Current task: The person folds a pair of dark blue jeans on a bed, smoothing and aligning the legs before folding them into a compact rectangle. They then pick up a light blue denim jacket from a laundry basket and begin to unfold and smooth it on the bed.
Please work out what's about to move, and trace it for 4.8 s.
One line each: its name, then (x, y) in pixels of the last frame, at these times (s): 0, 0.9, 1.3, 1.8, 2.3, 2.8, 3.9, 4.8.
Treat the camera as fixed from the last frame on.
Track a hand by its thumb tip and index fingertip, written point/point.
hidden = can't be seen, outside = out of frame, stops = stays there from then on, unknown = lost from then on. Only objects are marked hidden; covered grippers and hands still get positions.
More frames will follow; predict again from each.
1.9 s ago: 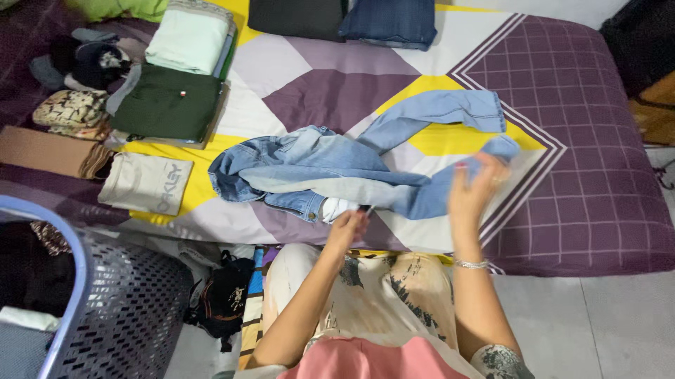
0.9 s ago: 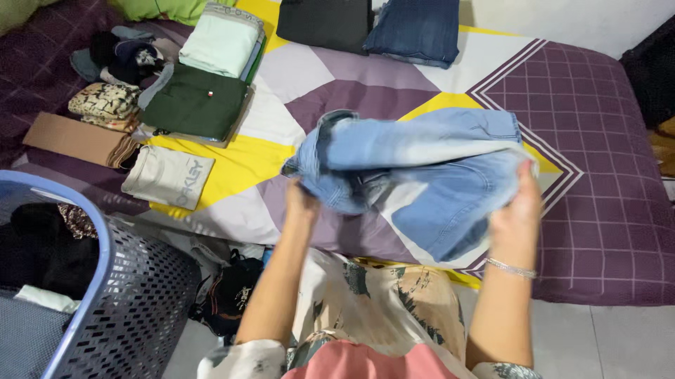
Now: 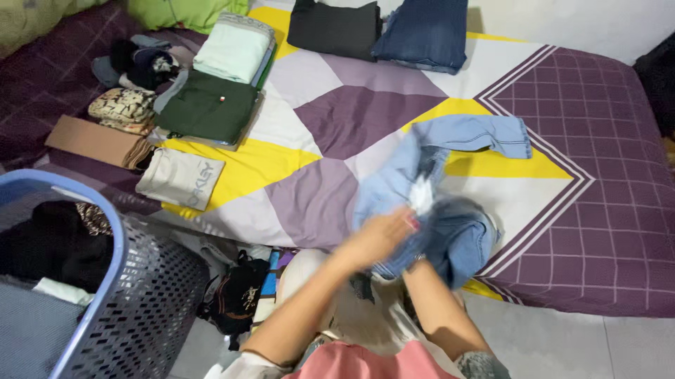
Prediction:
light blue denim jeans: (427, 211) (439, 242) (442, 244) (432, 256) (433, 231) (444, 248) (432, 247) (405, 229)
left hand: (398, 228)/(407, 213) (424, 195)/(407, 198) (438, 293)/(438, 291) (436, 235)/(431, 232) (420, 190)/(408, 191) (432, 218)/(425, 218) (391, 169)/(393, 178) (333, 127)/(332, 127)
right hand: (368, 215)/(358, 213) (417, 226)/(409, 221) (414, 242)/(405, 238) (417, 244)/(408, 240) (418, 255)/(409, 250) (426, 260)/(417, 255) (422, 200)/(416, 195) (391, 205)/(384, 197)

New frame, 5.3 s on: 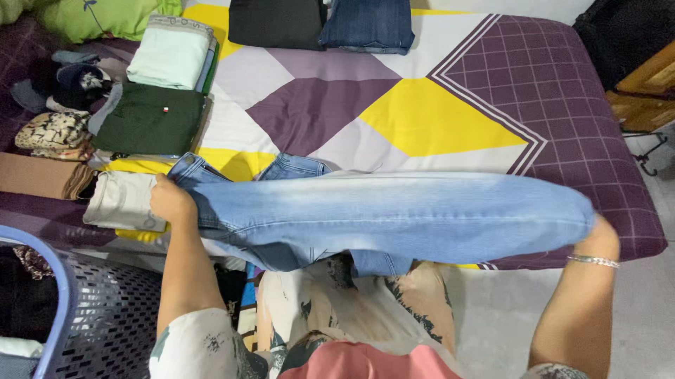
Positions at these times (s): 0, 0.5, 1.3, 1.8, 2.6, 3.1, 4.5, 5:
light blue denim jeans: (359, 219) (329, 217) (312, 208) (311, 210) (318, 215) (311, 205) (366, 150) (367, 153)
left hand: (166, 181)/(167, 183) (373, 190)/(368, 171) (354, 205)/(347, 197) (347, 210)/(339, 207) (210, 223)/(185, 227) (195, 182)/(196, 176) (280, 192)/(283, 182) (277, 135)/(282, 137)
right hand: (565, 172)/(564, 166) (428, 187)/(420, 174) (363, 222)/(359, 213) (368, 226)/(375, 209) (398, 235)/(435, 203) (417, 176)/(417, 171) (401, 217)/(400, 214) (397, 218)/(396, 220)

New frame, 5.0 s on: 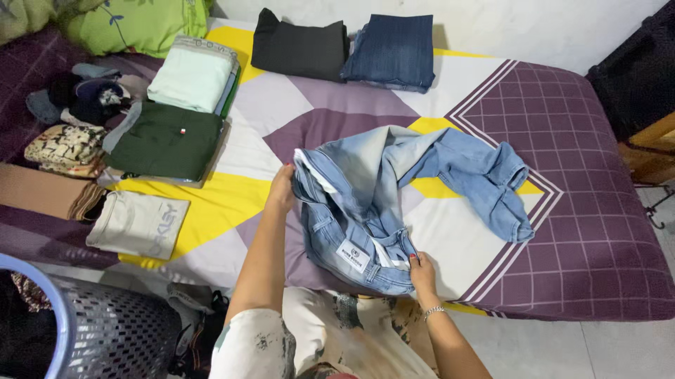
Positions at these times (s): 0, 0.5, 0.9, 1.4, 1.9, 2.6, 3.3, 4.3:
light blue denim jeans: (385, 184) (392, 184) (413, 202) (401, 216) (389, 213) (381, 212) (386, 208) (463, 136)
left hand: (293, 162)/(299, 163) (348, 206)/(348, 199) (256, 194)/(251, 191) (330, 240)/(318, 213) (334, 257)/(317, 234) (314, 248)/(308, 241) (262, 242)/(272, 224) (305, 104)/(313, 88)
right hand: (413, 252)/(412, 254) (420, 240)/(422, 241) (527, 219)/(535, 216) (411, 280)/(406, 273) (395, 285)/(399, 276) (358, 287)/(359, 273) (400, 319)/(425, 294) (568, 138)/(617, 85)

